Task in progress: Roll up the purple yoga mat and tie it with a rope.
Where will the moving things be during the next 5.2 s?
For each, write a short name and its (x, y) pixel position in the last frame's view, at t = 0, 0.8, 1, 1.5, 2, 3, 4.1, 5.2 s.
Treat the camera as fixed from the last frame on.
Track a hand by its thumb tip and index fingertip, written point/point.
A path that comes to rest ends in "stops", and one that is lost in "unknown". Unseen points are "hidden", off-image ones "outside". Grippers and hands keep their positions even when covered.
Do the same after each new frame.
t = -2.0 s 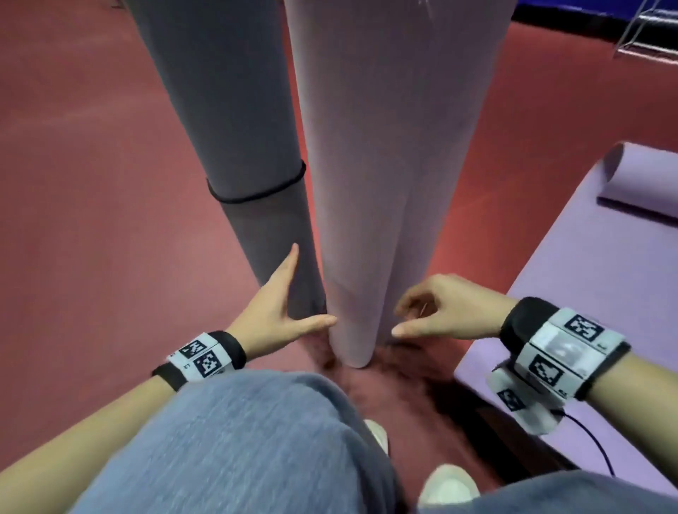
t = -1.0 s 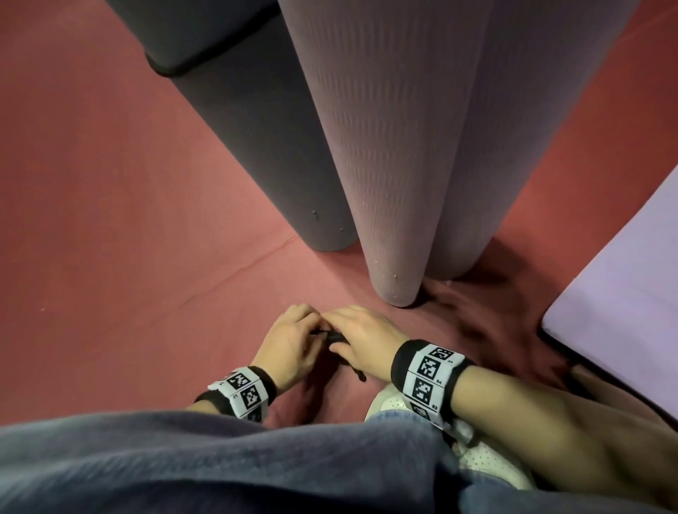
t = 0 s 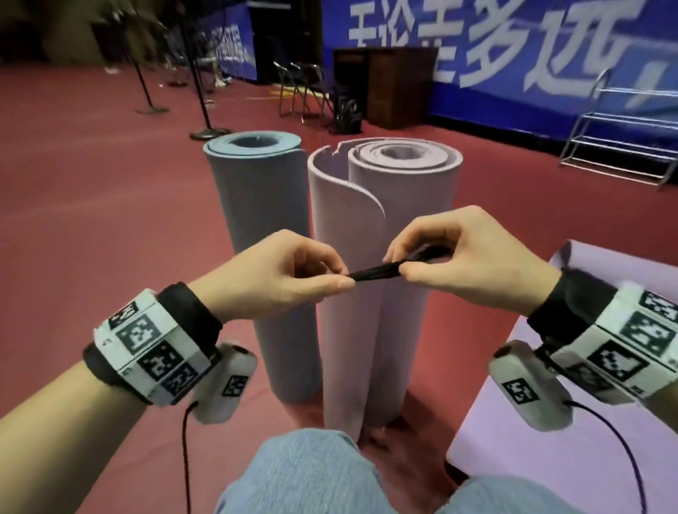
black rope loop: (377, 272) (388, 264) (396, 252) (385, 231) (400, 246) (430, 267) (414, 283) (399, 303)
pale pinkish-purple rolled yoga mat: (376, 291) (376, 291) (376, 291) (370, 284) (377, 289) (396, 306) stops
left hand: (352, 284)/(339, 297) (335, 269)/(328, 244) (344, 258)/(311, 168) (348, 250)/(329, 202) (380, 255)/(362, 168) (402, 282)/(387, 219) (402, 272)/(380, 201) (333, 191)/(341, 200)
right hand: (405, 271)/(395, 267) (446, 237)/(490, 249) (457, 239)/(453, 166) (405, 204)/(406, 170) (400, 205)/(389, 181) (425, 176)/(415, 180) (439, 261)/(441, 268) (446, 249)/(441, 254)

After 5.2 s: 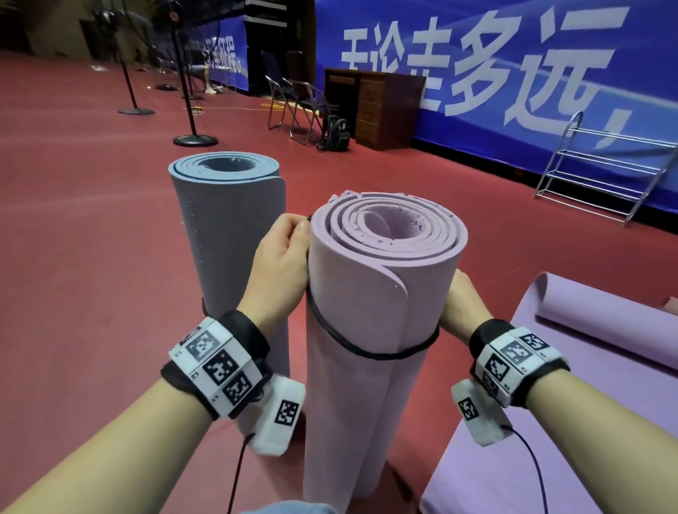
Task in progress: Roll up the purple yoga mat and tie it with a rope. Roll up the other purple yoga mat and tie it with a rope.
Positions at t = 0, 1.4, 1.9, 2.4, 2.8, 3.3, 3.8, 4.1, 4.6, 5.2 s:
black rope loop: (376, 356) (356, 424) (352, 433) (304, 407) (310, 409) (307, 396) (307, 396) (307, 396) hidden hidden
pale pinkish-purple rolled yoga mat: (373, 350) (374, 340) (376, 334) (310, 312) (318, 313) (335, 446) stops
lavender yoga mat with line markings: (599, 371) (599, 371) (599, 371) (599, 371) (599, 371) (599, 371) (599, 371) (599, 371) (599, 371) outside
left hand: (310, 226)/(319, 234) (308, 382)/(305, 393) (323, 399)/(330, 314) (269, 381)/(265, 306) (270, 383)/(268, 311) (328, 464)/(320, 456) (493, 501)/(503, 437) (518, 513)/(527, 449) outside/(550, 498) outside
right hand: (428, 290)/(423, 296) (401, 395)/(414, 415) (382, 398)/(387, 319) (320, 367)/(335, 297) (326, 374)/(342, 307) (391, 392)/(401, 349) outside/(614, 491) outside outside outside

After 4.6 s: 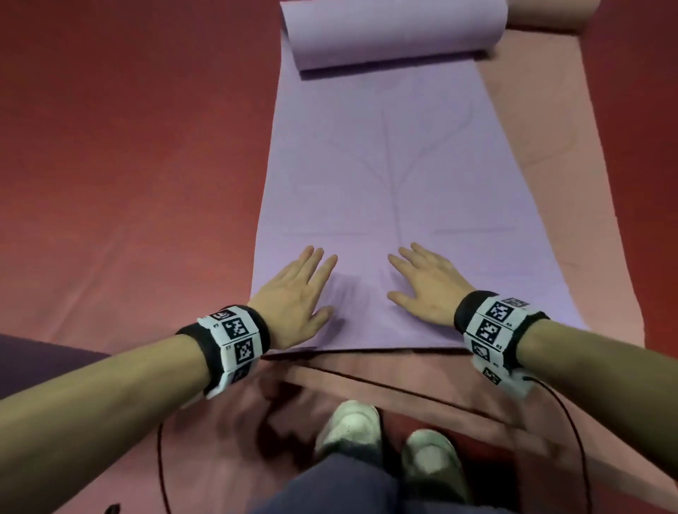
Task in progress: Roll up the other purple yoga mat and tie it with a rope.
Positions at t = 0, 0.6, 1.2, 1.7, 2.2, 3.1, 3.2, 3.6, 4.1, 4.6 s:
lavender yoga mat with line markings: (390, 170) (400, 209) (384, 224) (376, 223) (374, 229) (374, 236) stops
left hand: (334, 306)/(332, 255) (405, 364)/(402, 326) (380, 369)/(368, 359) (368, 369)/(369, 347) (374, 387)/(366, 350) (378, 391)/(380, 373) (377, 388)/(377, 376) (372, 391)/(370, 387) (384, 406)/(373, 350) (376, 379)/(378, 324)
right hand: (390, 291)/(391, 252) (420, 358)/(420, 324) (392, 374)/(395, 369) (395, 374)/(387, 346) (390, 355)/(378, 319) (398, 403)/(396, 409) (388, 395)/(385, 393) (393, 380)/(393, 384) (391, 368)/(394, 360) (381, 389)/(393, 336)

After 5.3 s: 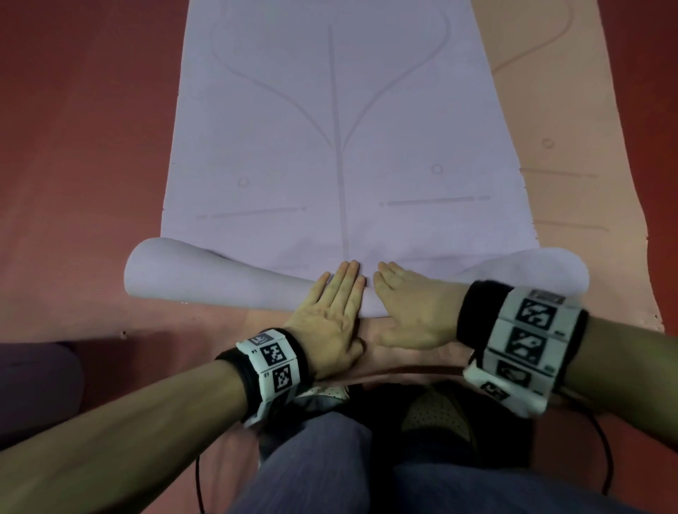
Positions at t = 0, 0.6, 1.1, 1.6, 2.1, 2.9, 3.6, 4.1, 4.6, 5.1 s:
lavender yoga mat with line markings: (341, 170) (342, 159) (342, 163) (342, 157) (343, 142) (343, 132) (342, 115) (341, 114) (341, 119) (334, 180)
left hand: (361, 340)/(356, 277) (357, 307)/(358, 241) (359, 328)/(354, 269) (355, 300)/(353, 235) (361, 293)/(363, 211) (310, 260)/(314, 187) (372, 260)/(368, 185) (358, 246)/(374, 167) (334, 225)/(351, 177) (332, 317)/(344, 261)
right hand: (372, 326)/(376, 264) (365, 317)/(371, 248) (388, 284)/(363, 240) (379, 283)/(368, 223) (383, 272)/(369, 203) (387, 269)/(370, 198) (373, 249)/(372, 173) (399, 205)/(387, 158) (402, 222)/(392, 174) (400, 296)/(388, 262)

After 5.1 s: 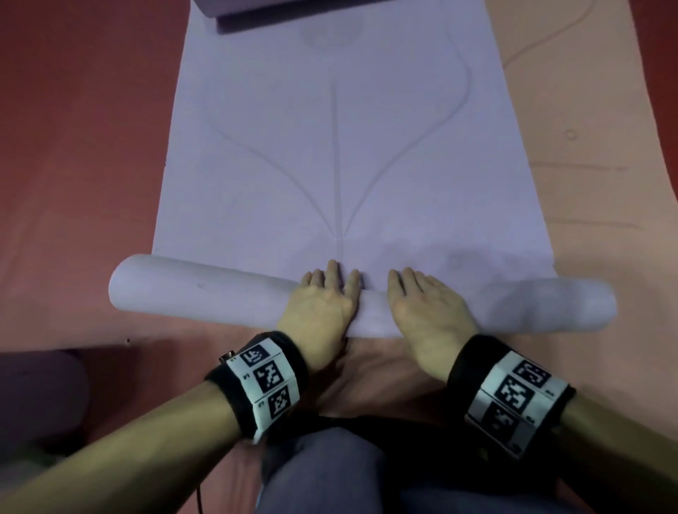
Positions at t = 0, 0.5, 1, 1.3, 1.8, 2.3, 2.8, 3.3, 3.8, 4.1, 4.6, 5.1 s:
lavender yoga mat with line markings: (339, 180) (334, 190) (332, 178) (331, 180) (331, 160) (332, 148) (338, 130) (338, 117) (338, 116) (335, 162) (335, 178) (335, 167)
left hand: (339, 324)/(351, 265) (346, 340)/(353, 270) (363, 331)/(363, 253) (378, 350)/(361, 265) (376, 289)/(367, 212) (373, 293)/(364, 212) (367, 284)/(361, 198) (332, 250)/(367, 171) (338, 227)/(368, 166) (339, 296)/(367, 237) (344, 319)/(376, 235) (378, 329)/(377, 239)
right hand: (410, 302)/(397, 266) (402, 351)/(395, 291) (384, 345)/(379, 264) (385, 329)/(378, 256) (377, 316)/(392, 228) (388, 301)/(387, 216) (391, 274)/(399, 198) (411, 247)/(404, 171) (412, 231)/(402, 168) (410, 303)/(400, 244) (399, 334)/(391, 236) (410, 322)/(388, 217)

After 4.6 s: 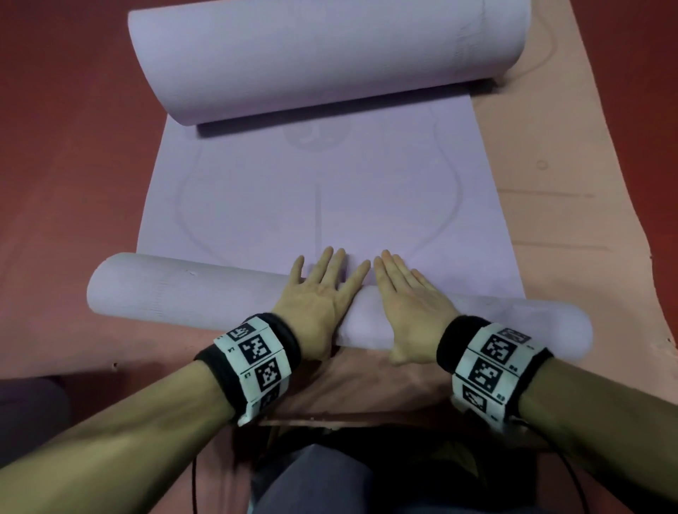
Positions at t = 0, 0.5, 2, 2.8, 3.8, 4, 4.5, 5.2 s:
lavender yoga mat with line markings: (323, 201) (324, 191) (336, 226) (333, 212) (337, 185) (341, 179) (356, 165) (349, 251)
left hand: (334, 337)/(363, 255) (367, 346)/(364, 259) (340, 360)/(359, 291) (385, 330)/(385, 264) (377, 300)/(373, 225) (383, 294)/(379, 204) (353, 253)/(386, 183) (349, 348)/(379, 274)
right hand: (387, 350)/(378, 256) (397, 339)/(374, 238) (402, 373)/(389, 284) (392, 352)/(394, 255) (390, 296)/(400, 222) (395, 290)/(410, 200) (414, 270)/(414, 194) (409, 367)/(405, 295)

